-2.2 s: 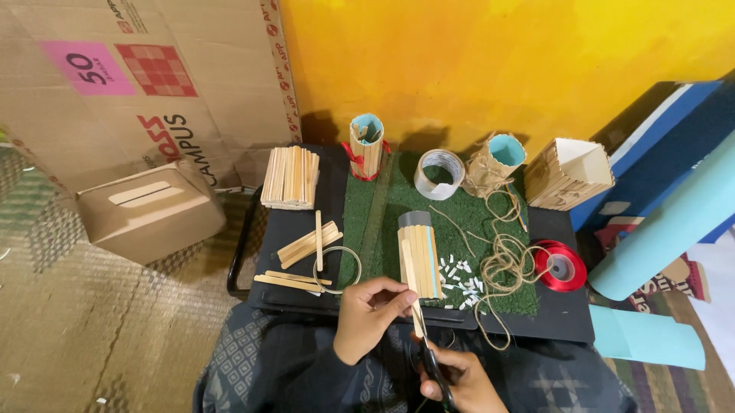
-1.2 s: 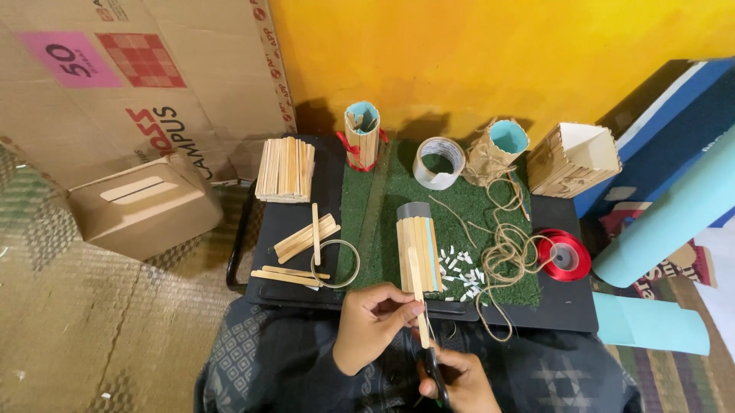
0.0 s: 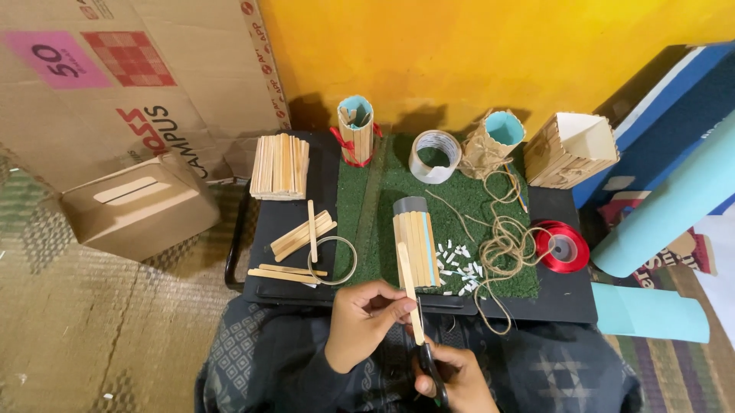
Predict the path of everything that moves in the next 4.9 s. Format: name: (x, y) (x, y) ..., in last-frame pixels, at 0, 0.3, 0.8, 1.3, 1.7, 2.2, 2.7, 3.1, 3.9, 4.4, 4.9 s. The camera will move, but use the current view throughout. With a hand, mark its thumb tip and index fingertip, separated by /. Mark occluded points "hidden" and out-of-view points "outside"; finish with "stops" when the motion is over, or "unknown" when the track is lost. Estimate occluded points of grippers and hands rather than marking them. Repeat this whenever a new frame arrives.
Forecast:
wooden popsicle stick: (410, 293) (409, 291) (416, 297) (428, 298) (451, 289) (455, 294) (452, 295) (451, 294) (454, 300) (440, 281) (444, 284)
black and green scissors: (426, 358) (424, 359) (430, 355) (438, 353) (452, 340) (455, 342) (453, 344) (456, 347) (455, 345) (448, 346) (445, 352)
left hand: (412, 309)/(407, 303) (409, 306)/(406, 299) (415, 311)/(413, 305) (428, 312)/(424, 308) (451, 302)/(445, 302) (454, 307)/(449, 305) (452, 306)/(448, 306) (451, 307)/(448, 304) (450, 315)/(446, 314) (442, 306)/(439, 304) (442, 296)/(439, 291)
right hand: (416, 381)/(407, 352) (412, 387)/(405, 341) (417, 379)/(420, 372) (421, 369)/(424, 364) (437, 352)/(434, 338) (438, 352)/(438, 348) (437, 355)/(435, 349) (440, 358)/(440, 359) (438, 355)/(438, 329) (433, 358)/(433, 341) (430, 367)/(429, 339)

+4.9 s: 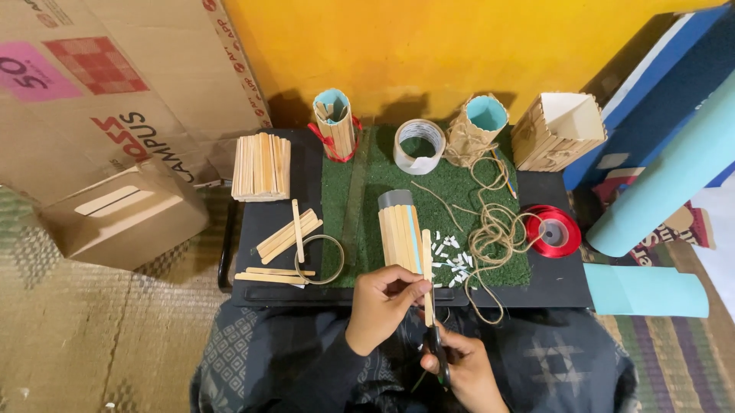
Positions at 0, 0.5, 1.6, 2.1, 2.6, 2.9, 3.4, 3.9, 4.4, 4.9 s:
wooden popsicle stick: (428, 278) (410, 267) (427, 301) (393, 271) (397, 272) stops
black and green scissors: (436, 344) (446, 327) (465, 315) (426, 353) stops
left hand: (427, 290)/(425, 285) (411, 276)/(406, 268) (431, 310)/(431, 308) (398, 274)/(399, 273) (401, 275)/(401, 275) stops
right hand: (422, 361)/(420, 332) (427, 348)/(432, 316) (433, 330)/(444, 292) (410, 381)/(410, 336) (410, 386)/(410, 339) stops

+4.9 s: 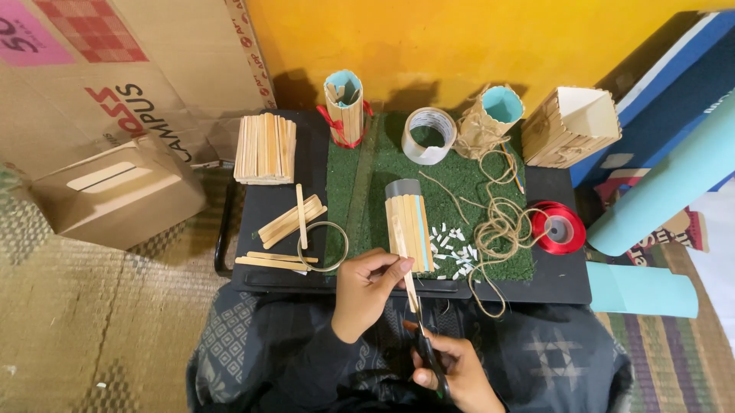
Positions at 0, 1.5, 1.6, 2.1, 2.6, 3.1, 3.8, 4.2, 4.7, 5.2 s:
wooden popsicle stick: (405, 264) (404, 267) (404, 267) (406, 268) (407, 272) (402, 267) (411, 275) (412, 276) (418, 282) (418, 284)
left hand: (409, 265)/(410, 268) (409, 270)/(408, 270) (409, 270)/(409, 269) (409, 271)/(408, 272) (411, 275)/(409, 277) (406, 271)/(405, 274) (413, 278)/(416, 271) (414, 278)/(418, 269) (420, 286)/(426, 273) (418, 290)/(415, 279)

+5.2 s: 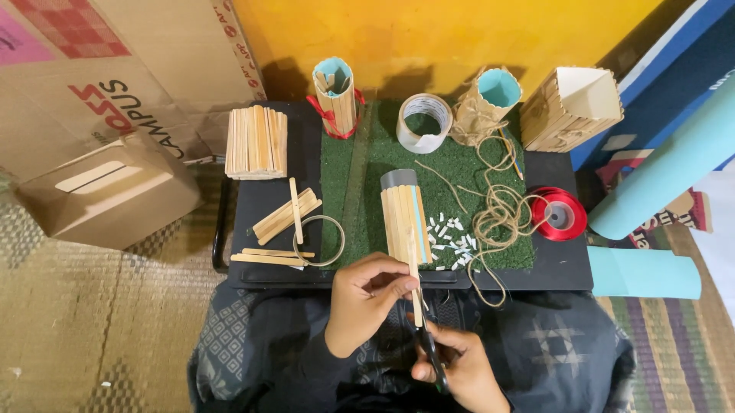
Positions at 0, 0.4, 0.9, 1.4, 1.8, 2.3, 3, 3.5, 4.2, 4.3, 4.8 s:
wooden popsicle stick: (415, 279) (419, 283) (423, 285) (427, 290) (429, 291) (427, 288) (400, 248) (391, 241) (412, 263) (413, 266) (412, 273)
black and green scissors: (428, 343) (431, 344) (433, 344) (436, 343) (437, 344) (437, 338) (484, 244) (471, 225) (462, 222) stops
left hand: (415, 285)/(411, 274) (418, 290)/(414, 285) (423, 294)/(418, 288) (427, 297)/(420, 292) (429, 302)/(422, 295) (424, 294)/(419, 290) (398, 256)/(396, 248) (391, 247)/(388, 240) (410, 267)/(410, 261) (412, 271)/(413, 266) (407, 279)/(411, 275)
right hand: (410, 377)/(409, 324) (410, 376)/(411, 324) (411, 373)/(411, 325) (415, 367)/(410, 332) (414, 369)/(413, 337) (417, 362)/(413, 329) (479, 264)/(488, 217) (462, 257)/(479, 194) (421, 260)/(416, 253) (422, 261)/(419, 259) (453, 239)/(451, 236)

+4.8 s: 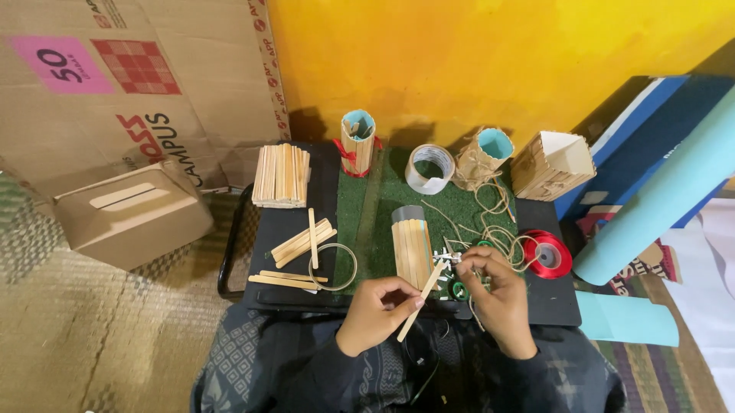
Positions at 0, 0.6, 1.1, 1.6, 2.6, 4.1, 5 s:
wooden popsicle stick: (421, 301) (417, 283) (420, 263) (430, 260) (427, 261) (428, 258) (437, 262)
left hand: (417, 306)/(421, 302) (418, 286)/(415, 281) (421, 277)/(416, 274) (415, 276)/(412, 244) (409, 277)/(410, 244) (399, 280)/(416, 254) (406, 271)/(397, 235)
right hand: (459, 271)/(457, 269) (472, 269)/(471, 250) (430, 306)/(434, 287) (437, 284)/(437, 275) (424, 283)/(427, 281) (425, 300)/(420, 284) (442, 237)/(441, 216)

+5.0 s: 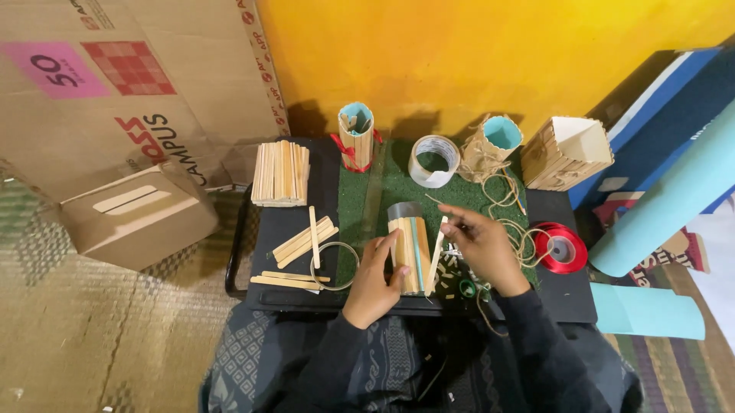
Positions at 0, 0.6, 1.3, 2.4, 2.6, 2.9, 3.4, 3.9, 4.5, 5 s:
wooden popsicle stick: (436, 256) (422, 250) (446, 251) (461, 238) (478, 208) (398, 203) (359, 191) stops
thin wooden popsicle stick: hidden hidden hidden hidden hidden hidden hidden hidden (374, 102) (406, 237)
left hand: (407, 264)/(398, 227) (406, 262)/(396, 227) (411, 268)/(416, 254) (408, 269)/(409, 256) (386, 255)/(388, 244) (342, 236)/(351, 231) (348, 239)/(351, 228) (346, 233)/(348, 223) (347, 230)/(353, 220) (397, 247)/(397, 238)
right hand: (444, 228)/(443, 207) (421, 221)/(422, 209) (477, 272)/(473, 268) (468, 281)/(473, 272) (486, 243)/(491, 237) (412, 244)/(416, 237) (386, 184)/(385, 182) (357, 103)/(359, 106) (416, 95)/(415, 91) (419, 284)/(417, 281)

